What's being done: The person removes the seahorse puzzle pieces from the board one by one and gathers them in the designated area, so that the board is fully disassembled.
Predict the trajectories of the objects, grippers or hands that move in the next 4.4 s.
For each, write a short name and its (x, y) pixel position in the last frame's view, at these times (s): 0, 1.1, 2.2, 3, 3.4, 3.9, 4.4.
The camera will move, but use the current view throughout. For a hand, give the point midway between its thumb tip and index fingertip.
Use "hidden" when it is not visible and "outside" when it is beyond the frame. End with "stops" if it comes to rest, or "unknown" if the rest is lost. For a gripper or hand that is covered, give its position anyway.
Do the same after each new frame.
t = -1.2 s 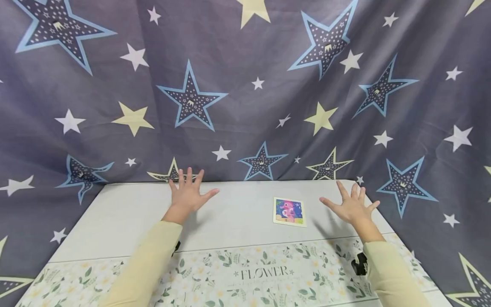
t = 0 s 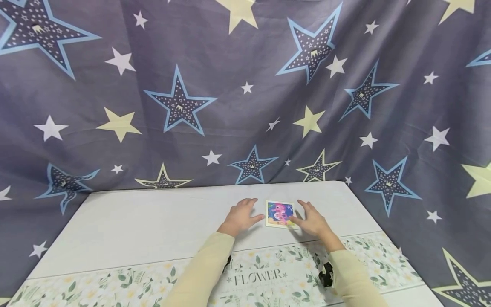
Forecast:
seahorse puzzle board: (281, 214) (280, 214) (263, 223) (247, 233) (244, 237) stops
blue puzzle piece: (288, 208) (288, 208) (271, 215) (255, 223) (253, 227) stops
pink puzzle piece: (280, 207) (280, 207) (262, 215) (246, 224) (244, 227) stops
left hand: (255, 206) (268, 217) (251, 230) (234, 242) (231, 246) stops
right hand: (290, 207) (282, 216) (265, 225) (250, 235) (246, 240) stops

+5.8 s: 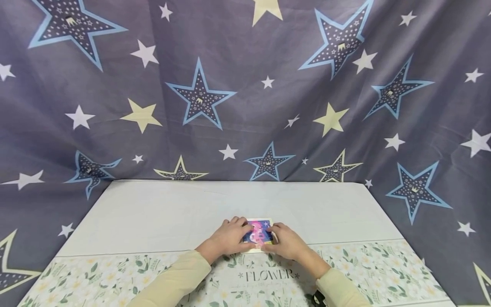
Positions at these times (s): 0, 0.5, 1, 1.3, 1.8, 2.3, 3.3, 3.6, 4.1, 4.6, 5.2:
right hand: (260, 236) (264, 227) (262, 226) stops

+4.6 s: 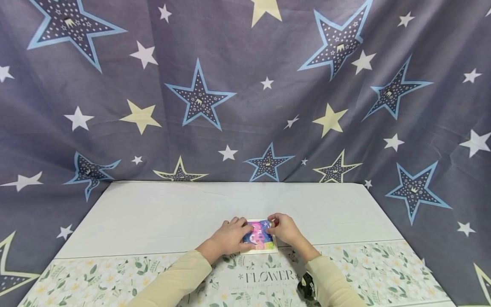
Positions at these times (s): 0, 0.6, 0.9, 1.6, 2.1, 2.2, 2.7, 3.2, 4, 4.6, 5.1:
blue puzzle piece: (267, 225) (267, 225) (267, 225) (267, 224) (267, 224) (269, 223) (274, 222) (280, 221) (291, 220) (300, 219) (306, 218)
right hand: (262, 224) (262, 224) (262, 224) (262, 224) (264, 223) (265, 222) (270, 221) (276, 220) (287, 220) (296, 218) (302, 218)

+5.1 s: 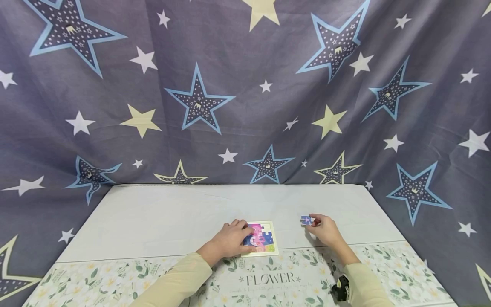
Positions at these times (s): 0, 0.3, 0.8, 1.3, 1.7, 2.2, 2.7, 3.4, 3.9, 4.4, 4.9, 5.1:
blue puzzle piece: (307, 220) (312, 220) (318, 220) (320, 221) (322, 222) stops
right hand: (303, 220) (308, 220) (314, 220) (317, 220) (319, 221) (321, 221) (322, 221) (321, 221) (316, 222) (304, 221) (293, 220) (287, 220)

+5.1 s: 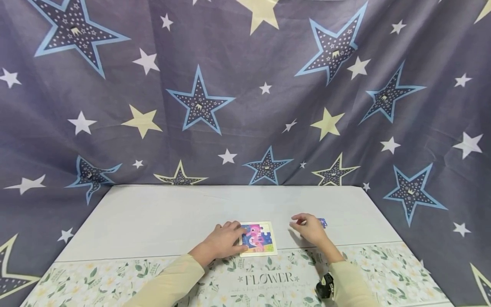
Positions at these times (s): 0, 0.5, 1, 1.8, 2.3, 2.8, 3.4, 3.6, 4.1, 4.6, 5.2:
pink puzzle piece: (255, 229) (255, 229) (255, 229) (255, 229) (255, 229) (256, 229) (256, 227) (256, 226) (258, 226) (265, 224) (275, 223)
right hand: (286, 221) (271, 223) (263, 225) (256, 229) (256, 230) (256, 229) (256, 228) (256, 228) (259, 226) (265, 224) (276, 223)

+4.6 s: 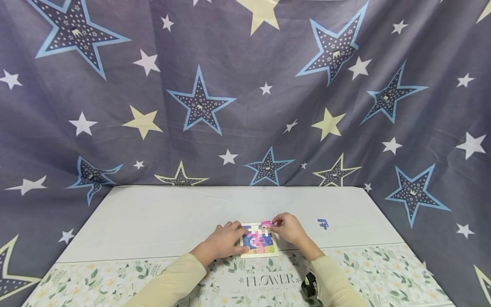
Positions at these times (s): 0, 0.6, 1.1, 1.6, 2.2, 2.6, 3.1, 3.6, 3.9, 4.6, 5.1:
pink puzzle piece: (265, 225) (276, 224) (286, 223) (294, 224) (303, 224) (307, 224) stops
right hand: (266, 225) (277, 224) (287, 224) (295, 224) (304, 225) (308, 225) stops

